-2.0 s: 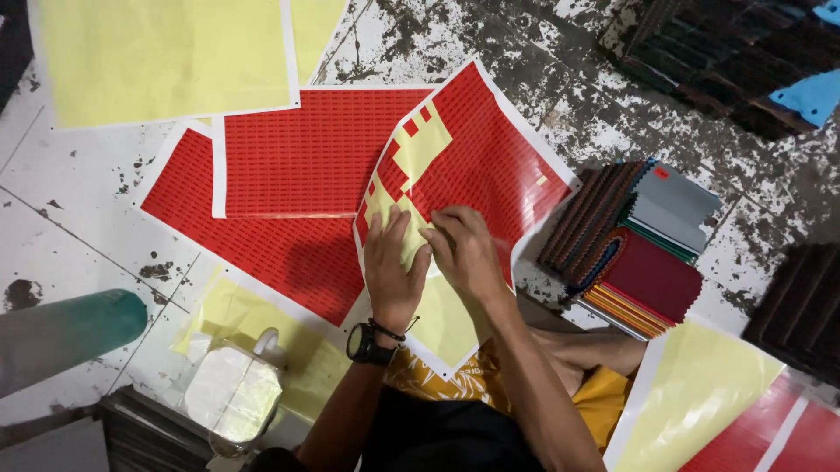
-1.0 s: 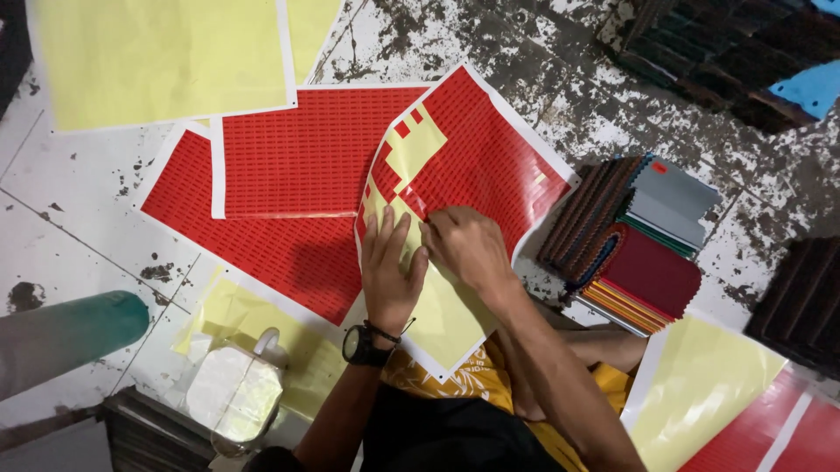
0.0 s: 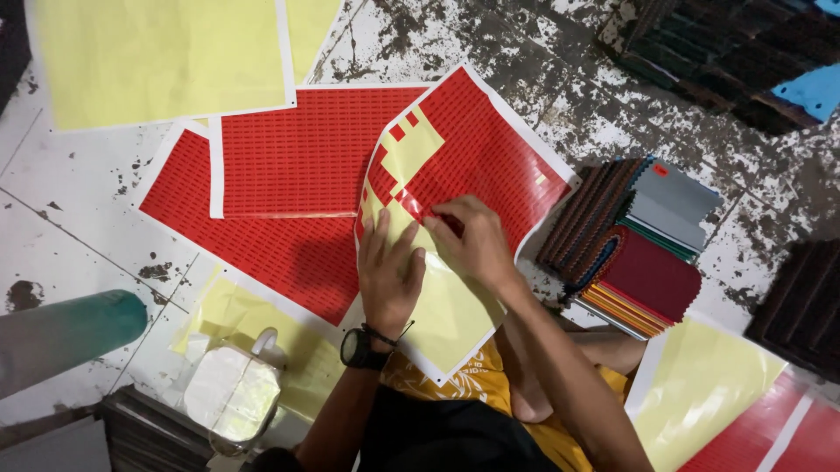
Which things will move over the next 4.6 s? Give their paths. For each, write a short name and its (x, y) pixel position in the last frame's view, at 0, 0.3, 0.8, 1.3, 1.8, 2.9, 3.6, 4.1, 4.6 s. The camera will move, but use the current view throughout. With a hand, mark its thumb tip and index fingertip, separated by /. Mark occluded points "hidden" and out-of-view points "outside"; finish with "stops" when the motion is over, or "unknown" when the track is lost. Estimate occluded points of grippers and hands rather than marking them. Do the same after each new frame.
left hand: (424, 246)/(416, 224) (423, 247)/(417, 227) (433, 246)/(412, 213) (428, 248)/(404, 217) (428, 249)/(405, 215) (424, 248)/(402, 213) (426, 247)/(404, 213) (436, 245)/(434, 225) (410, 231)/(424, 228)

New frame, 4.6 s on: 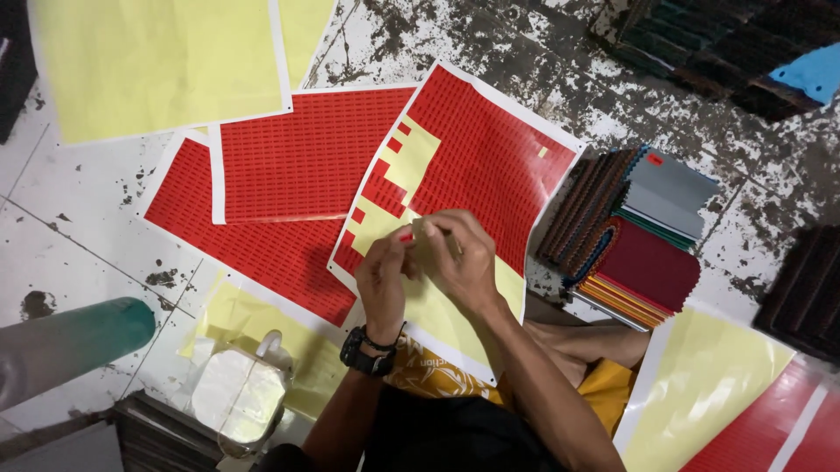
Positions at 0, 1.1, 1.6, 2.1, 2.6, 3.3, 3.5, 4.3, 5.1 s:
left hand: (398, 238)/(413, 234) (417, 243)/(421, 235) (432, 251)/(426, 243) (425, 246)/(381, 192) (427, 248)/(388, 197) (431, 247)/(388, 200) (418, 247)/(388, 213) (397, 233)/(362, 209) (398, 240)/(358, 206)
right hand: (427, 226)/(423, 221) (432, 240)/(430, 226) (439, 246)/(434, 245) (426, 223)/(439, 201) (417, 231)/(426, 206) (426, 216)/(425, 213) (433, 210)/(431, 207) (418, 219)/(431, 200) (413, 215)/(413, 215)

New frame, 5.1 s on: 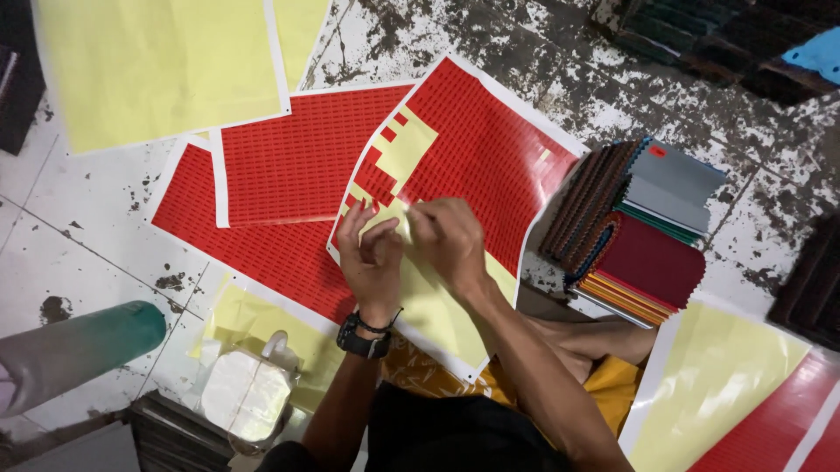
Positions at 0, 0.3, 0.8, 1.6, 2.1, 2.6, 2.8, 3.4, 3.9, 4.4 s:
left hand: (397, 238)/(357, 205) (394, 239)/(345, 205) (403, 237)/(361, 208) (389, 238)/(351, 208) (392, 235)/(350, 207) (401, 232)/(361, 205) (399, 232)/(362, 205) (351, 219)/(347, 196) (382, 222)/(389, 189) (379, 215)/(399, 185)
right hand: (412, 213)/(411, 213) (411, 216)/(418, 198) (417, 209)/(419, 206) (420, 207)/(419, 206) (402, 216)/(415, 192) (413, 207)/(416, 197) (419, 201)/(418, 200) (387, 270)/(388, 263) (404, 275)/(404, 267) (418, 287)/(422, 285)

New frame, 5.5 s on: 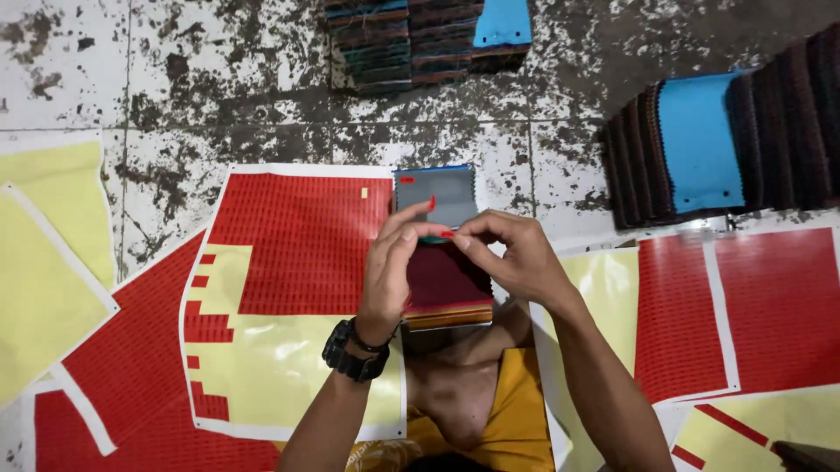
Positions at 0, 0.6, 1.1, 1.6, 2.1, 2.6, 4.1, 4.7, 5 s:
multicolored fabric swatch book: (442, 252) (452, 251) (451, 257) (453, 255) (452, 254) (458, 250) (458, 257) stops
small red sticker: (448, 233) (385, 201) (390, 213) (388, 213) (392, 211) (390, 210) (428, 194) (437, 188) (434, 190)
left hand: (411, 230)/(449, 227) (359, 215)/(385, 199) (366, 217)/(391, 206) (364, 218)/(389, 206) (368, 216)/(391, 206) (367, 215)/(390, 206) (410, 202)/(409, 184) (433, 189)/(420, 170) (412, 191)/(410, 170)
right hand: (464, 242)/(457, 239) (437, 182)/(446, 193) (440, 186)/(446, 195) (443, 191)/(445, 198) (446, 204)/(445, 197) (449, 182)/(455, 185) (443, 199)/(440, 203) (458, 188)/(458, 168) (454, 180)/(465, 190)

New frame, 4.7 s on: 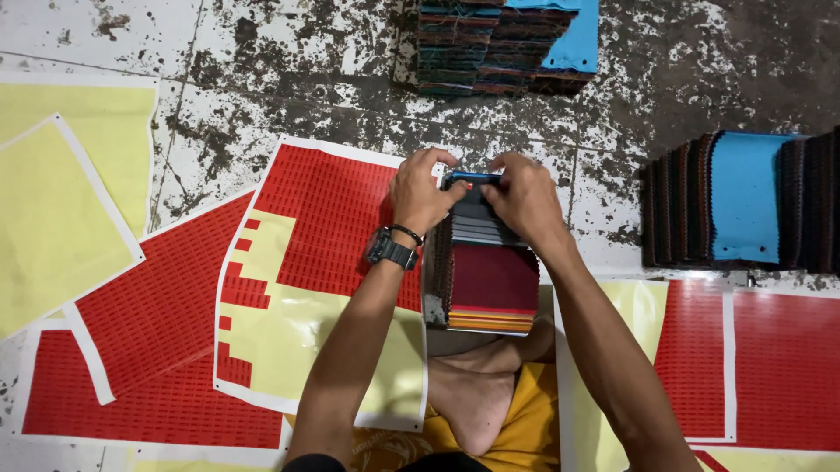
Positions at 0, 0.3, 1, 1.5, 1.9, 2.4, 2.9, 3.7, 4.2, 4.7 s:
small red sticker: hidden hidden hidden hidden hidden hidden (452, 200) (464, 186) (462, 182) hidden
left hand: (464, 187)/(454, 167) (446, 185)/(447, 164) (444, 202)/(458, 170) (432, 191)/(446, 174) (441, 185)/(458, 182) (416, 185)/(437, 162) (434, 196)/(449, 163) (434, 190)/(456, 187) (418, 192)/(441, 173) (427, 181)/(436, 157)
right hand: (488, 189)/(490, 170) (488, 180)/(496, 190) (477, 195)/(469, 189) (481, 192)/(477, 192) (478, 196)/(477, 193) (491, 180)/(495, 190) (473, 200)/(467, 194) (472, 193)/(469, 193) (481, 176)/(489, 181) (482, 217)/(485, 210)

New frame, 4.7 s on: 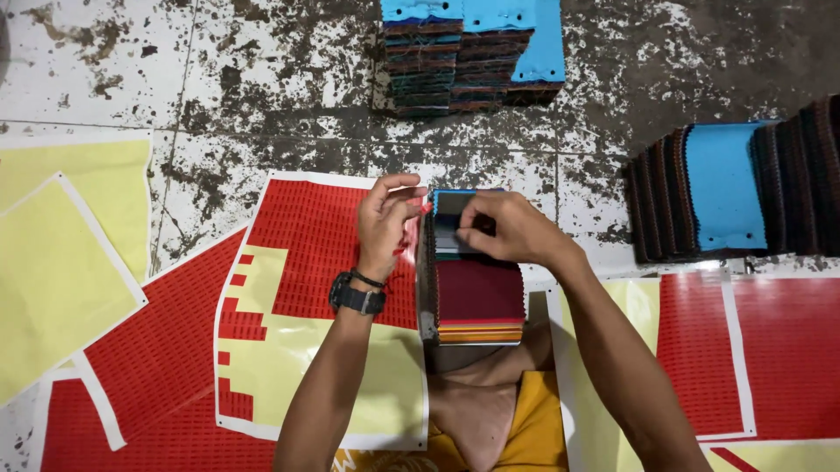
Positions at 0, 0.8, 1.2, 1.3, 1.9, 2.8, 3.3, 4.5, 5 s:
small red sticker: (427, 207) (449, 206) (448, 202) (450, 202) hidden hidden hidden hidden hidden
small red sticker: hidden hidden hidden hidden hidden (440, 227) (450, 205) hidden hidden
small red sticker: (398, 250) hidden hidden hidden hidden hidden hidden (405, 239) (439, 224)
left hand: (410, 207)/(416, 183) (412, 209)/(429, 202) (418, 209)/(441, 205) (422, 208)/(442, 206) (415, 202)/(427, 184) (435, 175)/(439, 167) (417, 216)/(432, 207) (414, 188)/(426, 173) (442, 160)/(459, 157)
right hand: (465, 237)/(468, 230) (463, 212)/(458, 212) (460, 209)/(458, 208) (467, 205)/(468, 192) (468, 228)/(467, 222) (453, 230)/(449, 230) (463, 211)/(463, 210) (473, 235)/(472, 229) (457, 225)/(450, 222)

